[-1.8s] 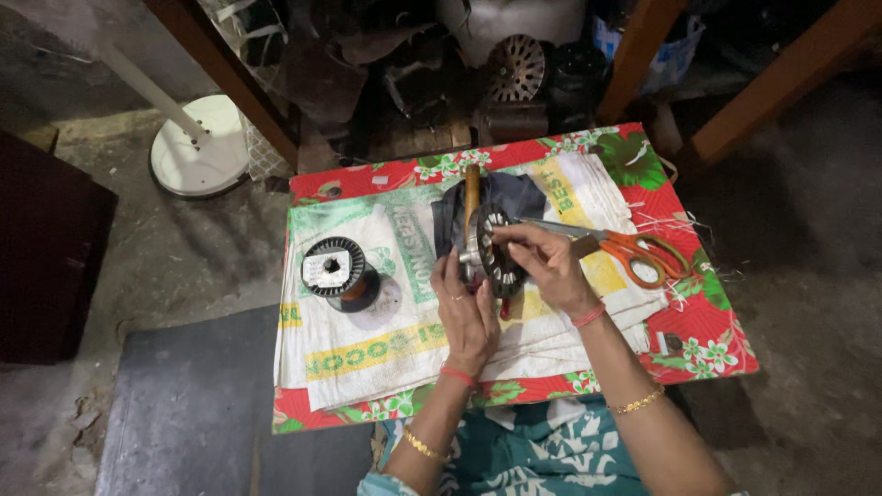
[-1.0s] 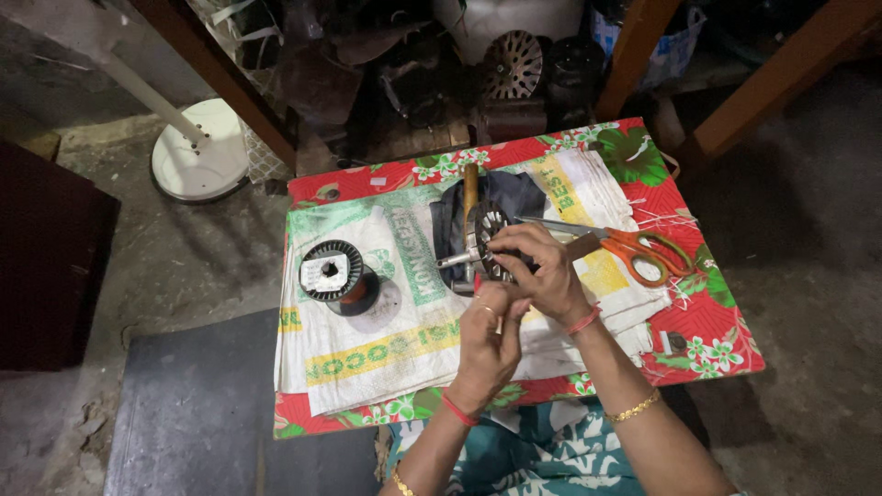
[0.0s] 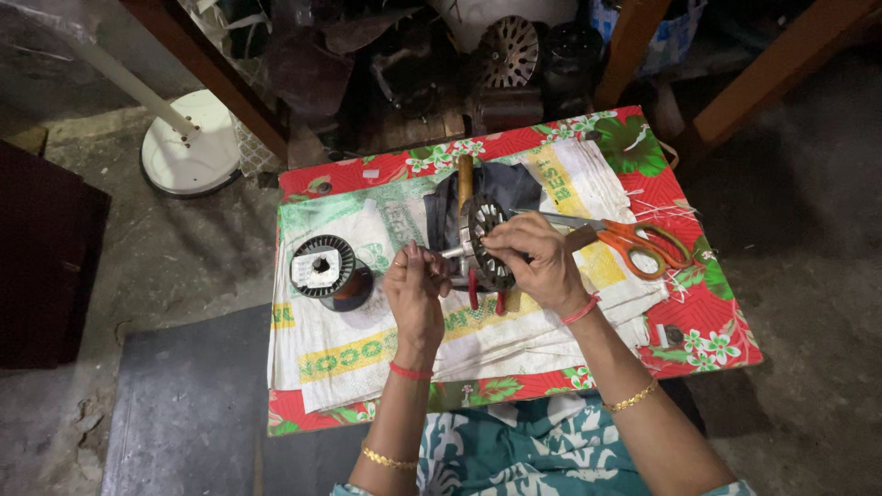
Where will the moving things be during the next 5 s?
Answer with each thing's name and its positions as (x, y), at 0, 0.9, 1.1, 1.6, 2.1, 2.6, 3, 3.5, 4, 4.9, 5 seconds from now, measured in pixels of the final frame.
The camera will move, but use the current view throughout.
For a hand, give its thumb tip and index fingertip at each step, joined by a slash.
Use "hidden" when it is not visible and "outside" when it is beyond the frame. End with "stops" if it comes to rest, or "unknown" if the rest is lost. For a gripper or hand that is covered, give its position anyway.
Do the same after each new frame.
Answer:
left hand: (409, 246)/(427, 260) (419, 245)/(439, 262) (411, 233)/(428, 248) (442, 235)/(449, 249) (450, 250)/(456, 247) (449, 239)/(453, 231) (448, 238)/(445, 226) (457, 238)/(454, 222) (519, 274)/(532, 245) (488, 270)/(488, 268) (484, 268)/(482, 268)
right hand: (493, 254)/(486, 242) (483, 263)/(485, 257) (493, 252)/(493, 247) (499, 244)/(500, 236) (467, 259)/(449, 225) (507, 195)/(498, 207) (510, 209)/(501, 215) (582, 222)/(575, 227) (560, 279)/(555, 281) (499, 238)/(490, 246) (499, 238)/(493, 247)

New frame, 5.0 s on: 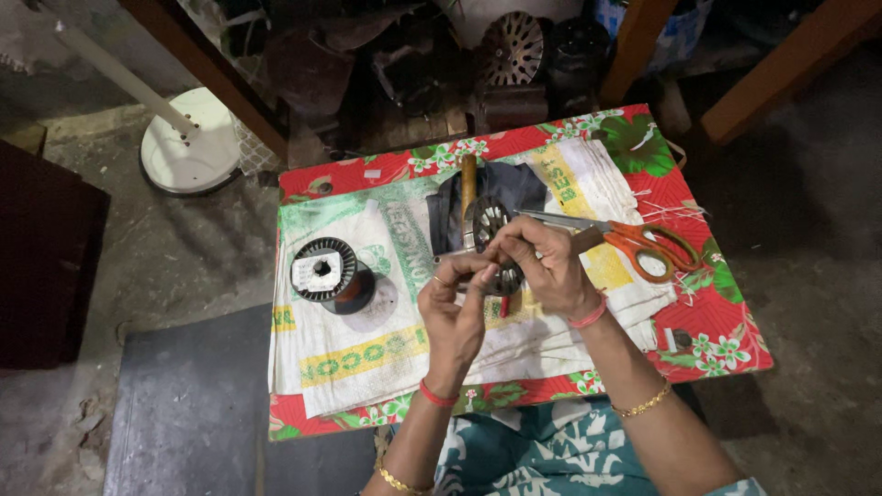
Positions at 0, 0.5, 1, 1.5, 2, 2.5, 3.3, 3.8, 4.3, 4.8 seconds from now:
left hand: (488, 271)/(486, 270) (455, 249)/(455, 250) (455, 246)/(454, 248) (451, 236)/(452, 238) (456, 230)/(458, 234) (462, 234)/(463, 238) (520, 281)/(528, 266) (458, 260)/(463, 260) (476, 269)/(478, 270) (493, 278)/(496, 277)
right hand: (504, 240)/(498, 250) (489, 232)/(490, 237) (492, 229)/(496, 234) (478, 216)/(477, 225) (487, 204)/(486, 215) (511, 216)/(509, 224) (554, 282)/(553, 290) (500, 255)/(498, 238) (494, 255)/(492, 244) (499, 264)/(487, 250)

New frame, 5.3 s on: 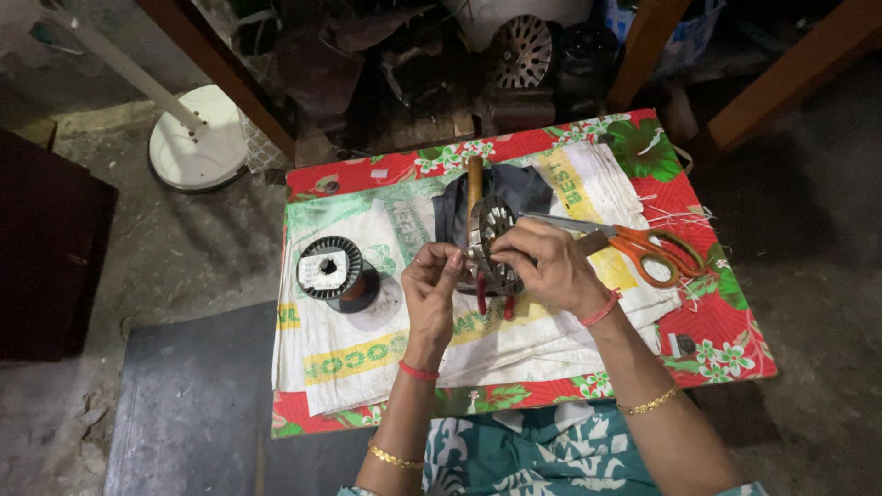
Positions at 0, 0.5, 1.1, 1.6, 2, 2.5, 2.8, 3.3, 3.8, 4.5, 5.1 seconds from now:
black spool of copper wire with white label: (335, 273) (335, 273) (335, 273) (335, 273) (335, 273) (335, 273) (335, 273) (335, 273) (335, 273) (335, 273) (352, 266)
left hand: (459, 256)/(461, 258) (452, 248)/(454, 249) (468, 241)/(473, 247) (471, 262)/(473, 251) (474, 265)/(477, 252) (488, 258)/(470, 240) (492, 233)/(477, 250) (497, 240)/(478, 253) (497, 237)/(483, 252) (413, 318)/(401, 315) (326, 265)/(321, 269)
right hand: (501, 258)/(499, 250) (507, 248)/(506, 242) (521, 239)/(519, 245) (537, 288)/(538, 297) (536, 265)/(542, 280) (544, 271)/(562, 290) (537, 276)/(552, 290) (536, 280)/(550, 294) (536, 279)/(551, 294) (547, 272)/(563, 293) (547, 270)/(557, 290)

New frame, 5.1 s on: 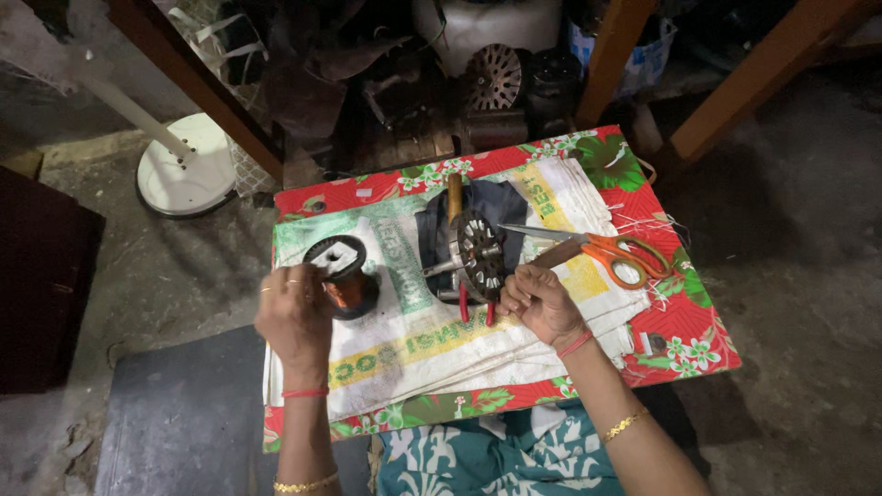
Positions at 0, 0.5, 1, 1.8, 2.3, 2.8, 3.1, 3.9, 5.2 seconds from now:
black spool of copper wire with white label: (340, 274) (350, 294) (341, 292) stops
left hand: (315, 274)/(311, 278) (357, 259)/(354, 261) (234, 252)/(217, 272) (487, 418)/(527, 362) (395, 350)/(395, 338) (248, 277)/(250, 271) (418, 310)/(433, 286) (375, 265)/(398, 250) (477, 302)/(482, 283)
right hand: (524, 274)/(535, 293) (524, 274)/(535, 293) (527, 271)/(536, 289) (524, 270)/(534, 288) (524, 270)/(536, 288) (520, 271)/(534, 289) (520, 271)/(533, 289) (521, 271)/(534, 290) (503, 296)/(510, 291)

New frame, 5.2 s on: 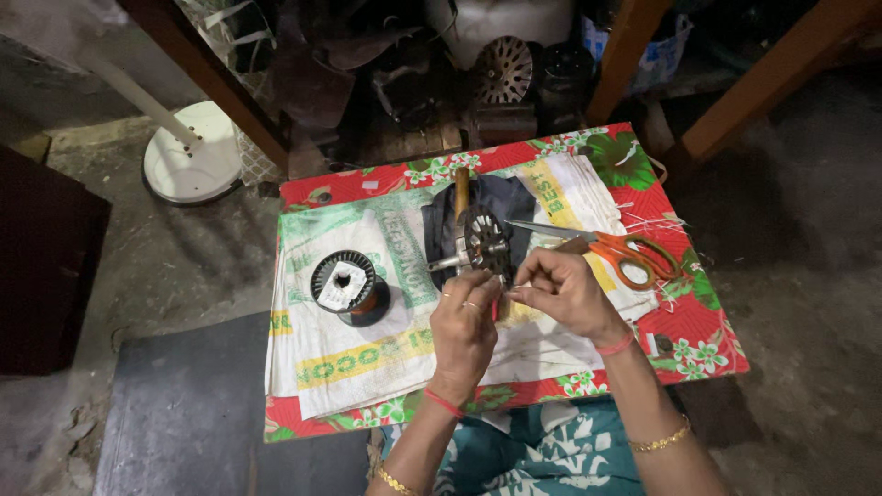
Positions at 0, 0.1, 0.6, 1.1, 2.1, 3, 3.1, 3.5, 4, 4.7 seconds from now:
left hand: (490, 299)/(497, 279) (488, 297)/(494, 283) (458, 265)/(464, 263) (448, 257)/(453, 260) (456, 254)/(459, 253) (518, 293)/(521, 277) (501, 293)/(510, 277) (463, 267)/(470, 268) (442, 248)/(444, 254) (447, 242)/(451, 249)
right hand: (516, 293)/(524, 288) (510, 286)/(506, 272) (492, 261)/(488, 253) (487, 262)/(488, 255) (518, 240)/(524, 246) (547, 290)/(548, 289) (529, 279)/(528, 276) (499, 275)/(490, 264) (491, 260)/(493, 252) (508, 240)/(509, 246)

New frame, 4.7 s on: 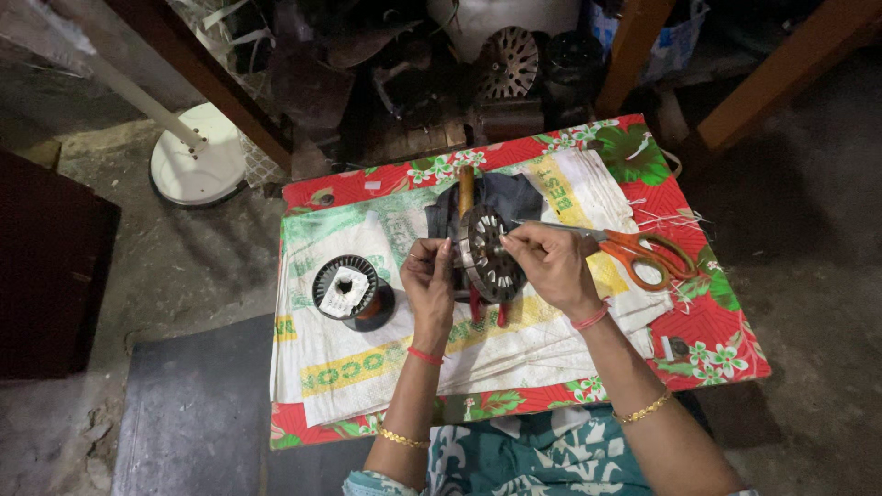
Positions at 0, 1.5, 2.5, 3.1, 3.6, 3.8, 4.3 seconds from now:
left hand: (447, 244)/(450, 251) (475, 343)/(449, 347) (527, 288)/(538, 270) (468, 265)/(473, 268) (451, 250)/(454, 253) stops
right hand: (508, 242)/(509, 247) (552, 247)/(561, 258) (550, 268)/(539, 246) (492, 265)/(486, 259) (491, 263)/(486, 256) (492, 263)/(487, 255) (499, 256)/(496, 257)

